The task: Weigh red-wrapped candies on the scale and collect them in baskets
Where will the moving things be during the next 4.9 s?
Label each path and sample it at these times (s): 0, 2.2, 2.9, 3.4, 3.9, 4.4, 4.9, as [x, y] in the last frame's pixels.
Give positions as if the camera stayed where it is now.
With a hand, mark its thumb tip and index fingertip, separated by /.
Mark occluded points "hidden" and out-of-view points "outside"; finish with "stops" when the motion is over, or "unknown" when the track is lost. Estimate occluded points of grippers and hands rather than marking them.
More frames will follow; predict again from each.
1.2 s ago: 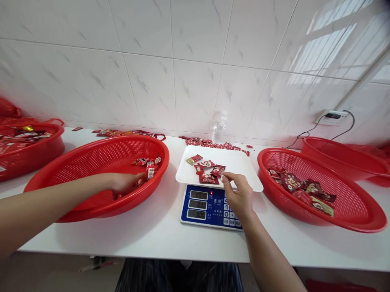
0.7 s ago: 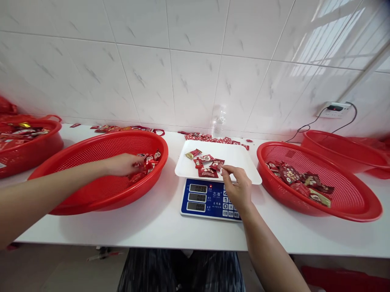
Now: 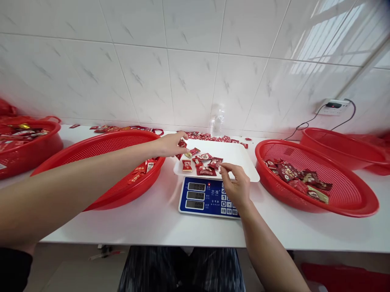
handful of small red candies: [201, 161] [201, 161] [201, 161] [201, 161] [187, 159] [195, 153] [255, 135]
small orange-red candy: hidden [154, 135] [190, 156] [190, 156] hidden hidden hidden
left hand: [190, 153]/[188, 143] [160, 140]/[158, 138] [179, 176]/[175, 159] [169, 178]/[165, 158] [166, 174]/[163, 157] [166, 174]/[164, 157] [168, 172]/[165, 156]
right hand: [222, 170]/[219, 165] [221, 171]/[218, 167] [226, 171]/[223, 167] [210, 166]/[216, 149] [179, 172]/[179, 155] [190, 155]/[189, 154] [246, 136]/[250, 141]

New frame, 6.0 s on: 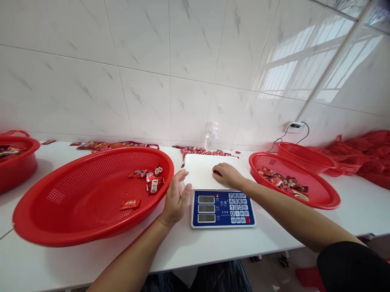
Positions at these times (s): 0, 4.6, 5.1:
red perforated basket: [97, 194] outside outside
left hand: [189, 186]/[186, 172] outside unknown

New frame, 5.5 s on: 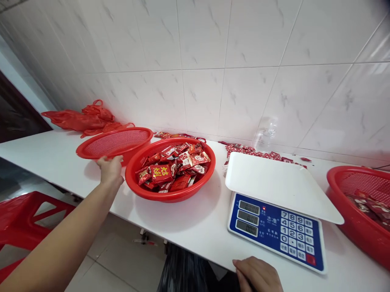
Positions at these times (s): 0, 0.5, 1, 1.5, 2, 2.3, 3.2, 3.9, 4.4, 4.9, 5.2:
red perforated basket: [111, 125] [114, 146] stops
square red packet with yellow lettering: [161, 173] [161, 166] [206, 157] [257, 179] [257, 179] [257, 179] [248, 168] [246, 164] stops
shiny red and gold packet: hidden hidden hidden hidden [170, 169] [176, 167] [234, 229] [225, 225] [223, 228] [224, 219] [224, 203]

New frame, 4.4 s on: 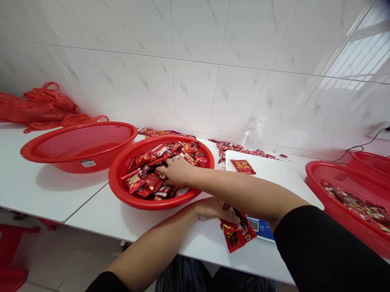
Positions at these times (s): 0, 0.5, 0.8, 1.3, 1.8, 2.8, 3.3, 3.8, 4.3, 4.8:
shiny red and gold packet: [238, 230] [236, 221] [233, 204] [236, 209] [231, 202] [236, 212] [237, 215] [239, 249] [241, 246] [237, 216]
red candy with white label: hidden hidden hidden hidden hidden [281, 169] [269, 180] stops
red candy with round logo: hidden hidden hidden hidden hidden hidden hidden hidden [249, 219] [272, 154]
red candy with checkered ends: hidden hidden [207, 149] [229, 187] [224, 184] [230, 190] [231, 194] [243, 233] [244, 230] [233, 194]
left hand: [243, 228]/[253, 211] [237, 213]/[241, 205] [231, 191]/[234, 175] [233, 185]/[238, 185] [230, 182]/[232, 181] [238, 191]/[239, 189] [239, 195]/[241, 190] [251, 245]/[261, 239] [253, 240]/[259, 232] [241, 195]/[241, 193]

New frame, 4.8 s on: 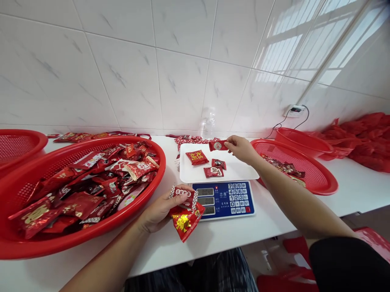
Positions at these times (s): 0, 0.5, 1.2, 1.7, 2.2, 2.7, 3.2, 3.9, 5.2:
shiny red and gold packet: [186, 220] [185, 221] [191, 247] [189, 243] [189, 241] [196, 242] [198, 234] [193, 200] [125, 195]
red candy with round logo: [218, 145] [215, 154] [216, 155] [216, 155] [216, 155] [216, 155] [216, 155] [216, 155] hidden
red candy with checkered ends: [184, 195] [182, 194] [199, 210] [203, 172] [201, 166] stops
left hand: [189, 196]/[191, 192] [185, 204]/[191, 191] [199, 236]/[205, 222] [196, 232]/[204, 220] [196, 230]/[204, 215] [195, 242]/[207, 219] [197, 234]/[203, 220] [193, 202]/[193, 196] [191, 201]/[194, 195]
right hand: [225, 144]/[225, 147] [214, 157]/[211, 154] [211, 213]/[203, 205] [211, 170]/[206, 163] [211, 170]/[202, 169] [228, 179]/[221, 173] [224, 189]/[220, 187] [198, 200]/[198, 201] [202, 175]/[201, 153]

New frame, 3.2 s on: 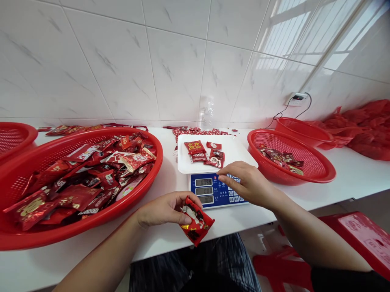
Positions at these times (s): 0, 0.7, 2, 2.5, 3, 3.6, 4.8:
shiny red and gold packet: [196, 222] [190, 191] [120, 187] stops
left hand: [194, 223]/[200, 210] [190, 192]/[189, 187] [187, 192]/[191, 185] [186, 189]/[190, 182] [186, 187]/[191, 181] [187, 195]/[193, 186] [196, 208]/[198, 199]
right hand: [220, 179]/[217, 177] [195, 190]/[194, 191] [199, 166]/[198, 144] [207, 154]/[210, 148] [266, 124]/[268, 125] [188, 163]/[184, 144] [254, 146]/[256, 142]

